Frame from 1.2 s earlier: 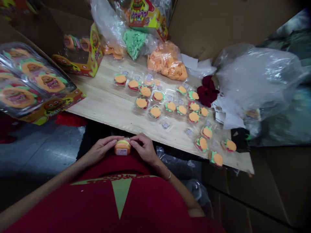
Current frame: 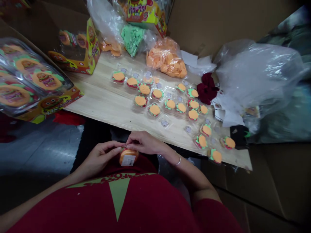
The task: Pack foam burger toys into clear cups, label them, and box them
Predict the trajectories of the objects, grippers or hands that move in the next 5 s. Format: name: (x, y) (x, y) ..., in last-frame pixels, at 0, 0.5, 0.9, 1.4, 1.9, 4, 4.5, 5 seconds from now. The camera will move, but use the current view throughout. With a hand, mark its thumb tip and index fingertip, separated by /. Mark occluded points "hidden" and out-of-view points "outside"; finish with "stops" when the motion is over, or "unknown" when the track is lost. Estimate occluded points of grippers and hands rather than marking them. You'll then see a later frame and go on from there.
foam burger in clear cup: (128, 157) (125, 154) (129, 156) (129, 155) (132, 140) hidden hidden (137, 140)
left hand: (124, 149)/(127, 148) (127, 140)/(130, 142) (123, 146)/(128, 147) (123, 147)/(130, 145) unknown
right hand: (126, 147)/(128, 148) (135, 142)/(134, 142) (132, 145)/(132, 148) (134, 142)/(133, 142) (138, 133)/(138, 135) (253, 137)/(250, 138) (247, 142)/(245, 142) unknown

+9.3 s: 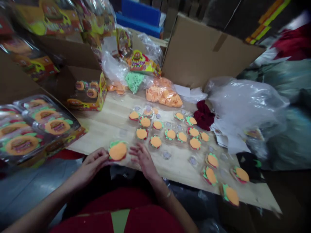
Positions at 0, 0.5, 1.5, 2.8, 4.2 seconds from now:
foam burger in clear cup: (118, 151) (110, 215) (119, 199) (120, 209) (131, 207)
right hand: (137, 152)/(136, 146) outside/(109, 199) (129, 179)/(130, 183) (126, 188)/(127, 191) (131, 195)/(126, 186)

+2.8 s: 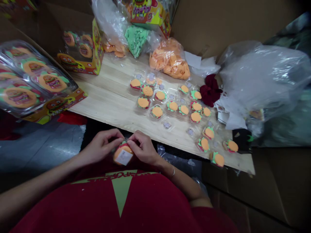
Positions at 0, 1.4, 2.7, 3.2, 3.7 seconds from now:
foam burger in clear cup: (123, 154) (131, 155) hidden hidden (165, 149)
left hand: (125, 140)/(122, 144) (118, 152)/(125, 151) unknown
right hand: (127, 143)/(129, 146) (132, 147)/(127, 142) (251, 141)/(240, 143) (273, 143)/(267, 142) (264, 145)/(257, 144)

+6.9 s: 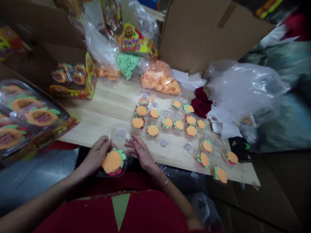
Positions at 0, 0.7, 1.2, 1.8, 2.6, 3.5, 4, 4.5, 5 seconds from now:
foam burger in clear cup: (113, 162) (118, 183) (122, 182) (121, 186) (115, 186) (125, 189) (126, 190) (132, 183) (130, 174)
left hand: (114, 139)/(110, 144) (111, 178)/(119, 167) (120, 170)/(121, 168) (124, 173)/(123, 171) (130, 168)/(127, 170) (119, 178)/(123, 173) (127, 175)/(127, 176) (130, 171)/(125, 176) (124, 166)/(125, 164)
right hand: (132, 144)/(131, 139) (126, 184)/(119, 171) (130, 168)/(129, 170) (132, 173)/(133, 172) (129, 171)/(131, 172) (130, 174)/(134, 177) (133, 174)/(136, 177) (134, 167)/(135, 171) (139, 165)/(138, 166)

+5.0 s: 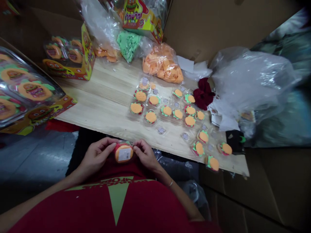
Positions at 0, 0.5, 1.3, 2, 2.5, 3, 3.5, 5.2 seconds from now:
foam burger in clear cup: (123, 153) (125, 166) (133, 158) hidden hidden hidden (160, 159) (58, 53)
left hand: (118, 145)/(120, 145) (123, 156)/(124, 159) (139, 145)/(134, 147) unknown
right hand: (133, 147)/(133, 148) (124, 157)/(126, 159) (140, 143)/(139, 147) (170, 146)/(168, 149) (269, 144)/(267, 143) (250, 147)/(249, 146) (201, 145)/(199, 146) (137, 129)/(135, 132)

